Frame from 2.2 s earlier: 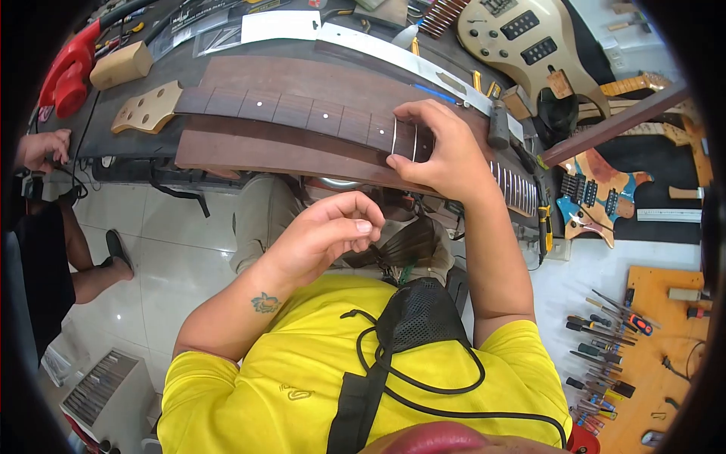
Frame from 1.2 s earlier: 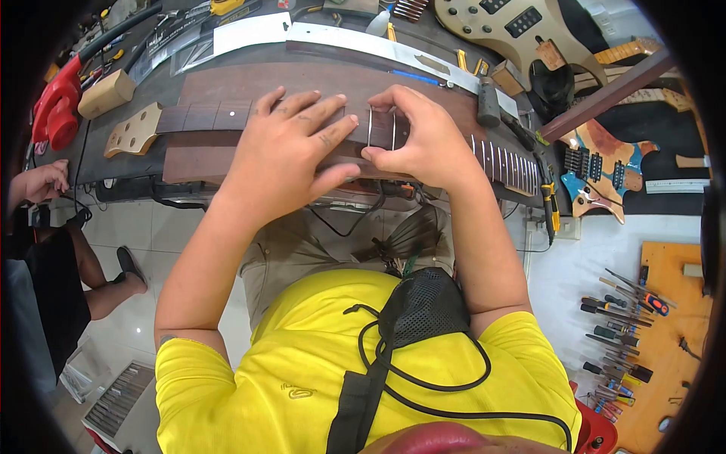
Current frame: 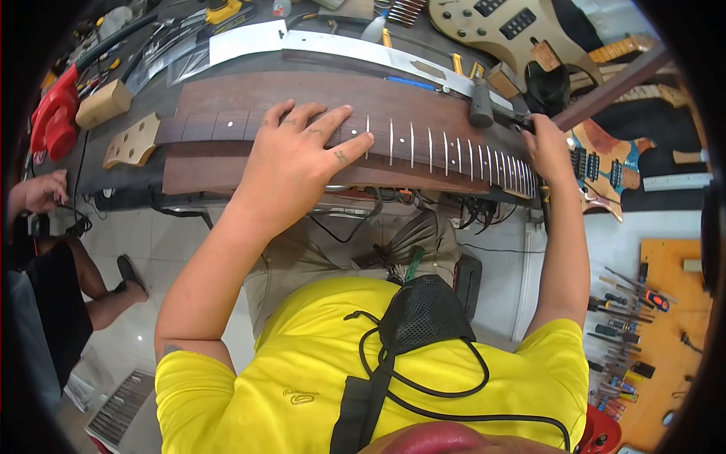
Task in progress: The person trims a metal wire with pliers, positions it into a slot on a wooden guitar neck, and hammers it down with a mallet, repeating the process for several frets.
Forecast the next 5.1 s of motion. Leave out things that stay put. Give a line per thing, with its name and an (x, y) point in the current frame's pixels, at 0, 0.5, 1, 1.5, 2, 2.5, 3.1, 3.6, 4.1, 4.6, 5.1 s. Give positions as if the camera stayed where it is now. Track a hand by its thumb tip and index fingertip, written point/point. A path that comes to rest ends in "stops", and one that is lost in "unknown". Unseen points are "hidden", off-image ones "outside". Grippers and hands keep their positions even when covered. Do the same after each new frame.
black rubber mallet: (495, 109) (446, 98) (412, 100) (412, 105) (412, 117) (421, 117) (495, 128) (462, 147) (463, 155) (463, 136) (458, 124)
left hand: (325, 150)/(362, 132) (329, 152)/(360, 132) (330, 153)/(360, 133) (331, 146)/(345, 124) (333, 147)/(341, 126) (333, 149)/(341, 128) (386, 145)/(399, 130) stops
right hand: (524, 128)/(530, 117) (478, 169)/(472, 120) (453, 173)/(436, 107) (452, 178)/(438, 114) (451, 183)/(446, 115) (457, 195)/(446, 134) (508, 194)/(521, 137) (487, 205)/(487, 149) (485, 213)/(486, 160) (483, 200)/(482, 146) (482, 187)/(483, 136)

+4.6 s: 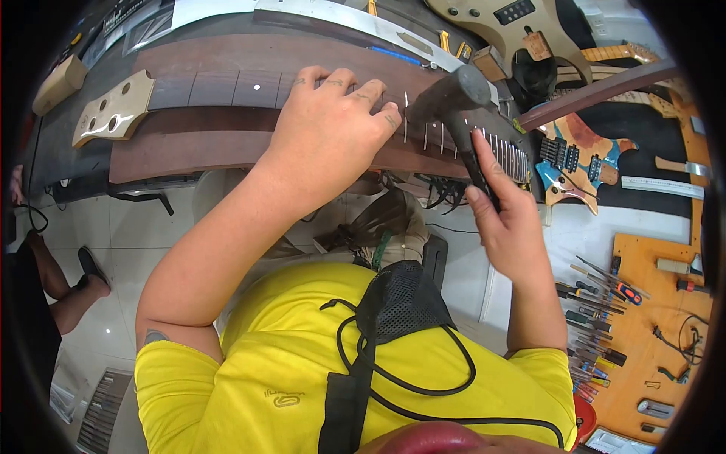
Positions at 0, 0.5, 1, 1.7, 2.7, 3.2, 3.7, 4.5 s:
black rubber mallet: (455, 117) (452, 104) (454, 104) (449, 141) (468, 60) stops
left hand: (372, 124)/(382, 104) (371, 124)/(383, 104) (371, 125)/(382, 104) (371, 127)/(384, 105) (263, 48)/(267, 28) (184, 58)/(183, 42) (191, 53)/(189, 43) (229, 73)/(211, 72)
right hand: (472, 187)/(476, 130) (472, 174)/(477, 120) (480, 176)/(492, 121) (459, 219)/(465, 162) (513, 103)/(519, 90) (635, 340)/(637, 319) (627, 326)/(632, 292) (526, 174)/(539, 155)

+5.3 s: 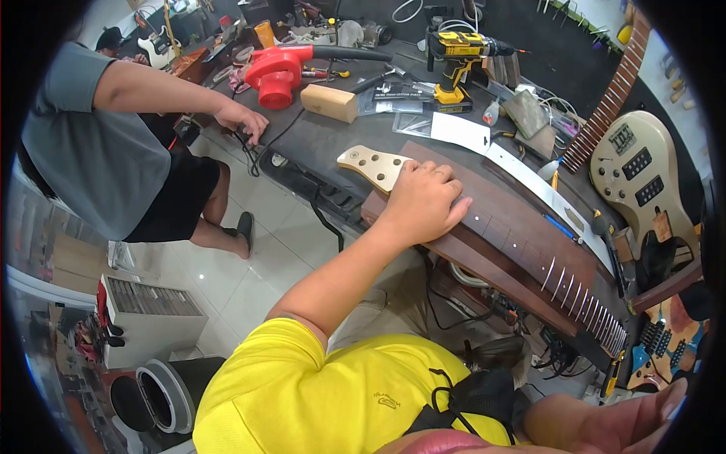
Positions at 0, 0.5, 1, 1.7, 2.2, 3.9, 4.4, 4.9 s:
gold bass guitar body: (641, 179) (641, 179) (641, 179) (641, 179) (639, 172) hidden hidden (658, 160)
left hand: (463, 198)/(453, 189) (470, 234)/(471, 198) (457, 214)/(465, 189) (617, 181)/(610, 172) (524, 342)/(547, 326) unknown

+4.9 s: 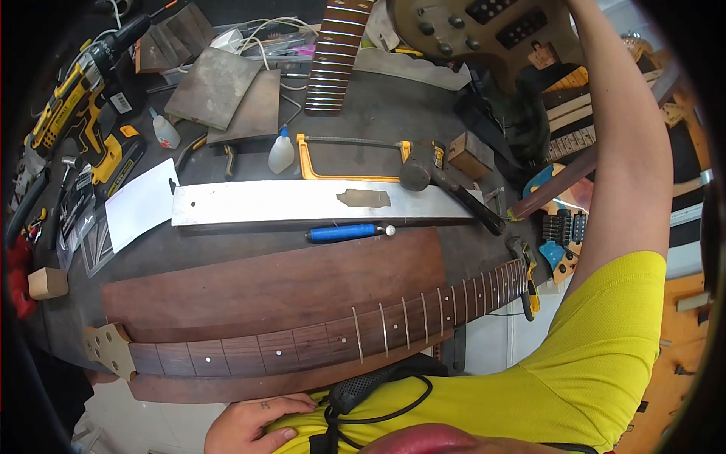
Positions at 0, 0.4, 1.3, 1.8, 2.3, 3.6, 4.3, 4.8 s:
gold bass guitar body: (493, 27) (483, 43) (487, 61) (496, 77) (481, 59) (479, 52) stops
left hand: (299, 431)/(307, 404) (290, 426)/(308, 407) (261, 373)/(250, 348) (257, 355)/(243, 332) (258, 355)/(244, 332) (266, 361)/(266, 344) unknown

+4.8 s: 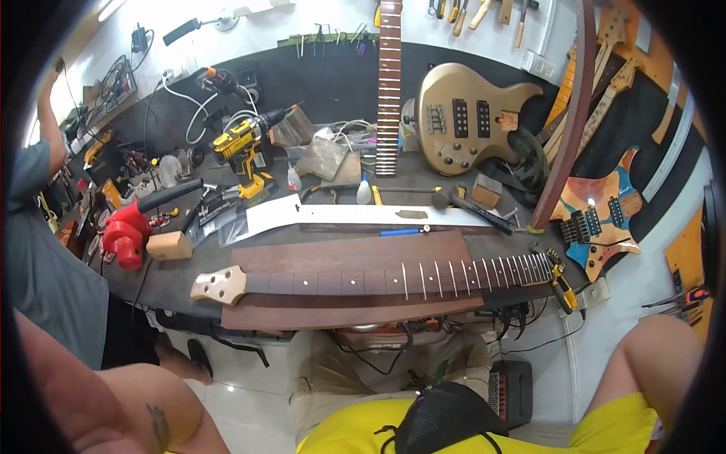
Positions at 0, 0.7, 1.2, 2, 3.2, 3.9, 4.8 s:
yellow and black cutting pliers: (559, 280) (559, 280) (559, 280) (559, 280) (423, 333) stops
silver fret wire piece: hidden hidden hidden hidden (398, 307) (370, 326) (376, 320)

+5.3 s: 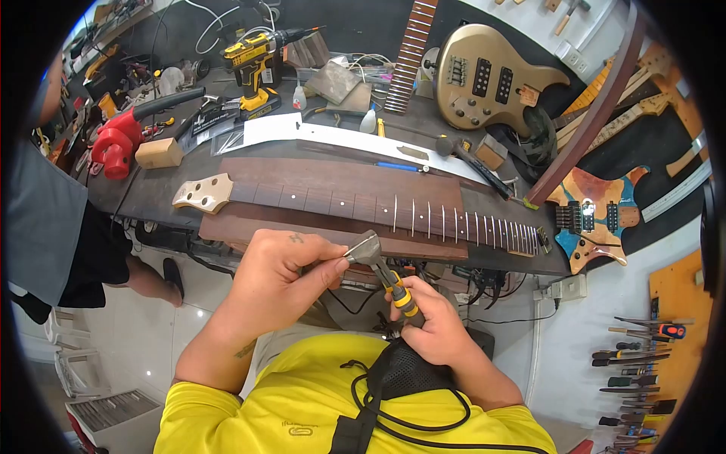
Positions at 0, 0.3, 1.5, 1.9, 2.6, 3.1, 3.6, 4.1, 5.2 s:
yellow and black cutting pliers: (389, 280) (388, 278) (376, 270) (389, 269) (386, 271) (383, 275) (384, 274) (382, 281) (437, 196)
silver fret wire piece: (354, 247) (343, 254) (347, 223) (354, 228) (356, 231) (356, 236) (343, 245) (336, 257) (267, 305)
left hand: (342, 260)/(349, 250) (326, 251)/(369, 193) (339, 224)/(356, 205) (330, 237)/(348, 218) (326, 248)/(348, 224) (324, 257)/(346, 229) (323, 246)/(340, 202) (318, 279)/(383, 239) (260, 321)/(276, 319)
right hand: (410, 325)/(394, 310) (401, 326)/(405, 317) (388, 326)/(389, 316) (400, 315)/(389, 300) (396, 325)/(377, 293) (395, 327)/(375, 296) (401, 317)/(401, 305) (390, 327)/(395, 319) (465, 222)/(451, 202)

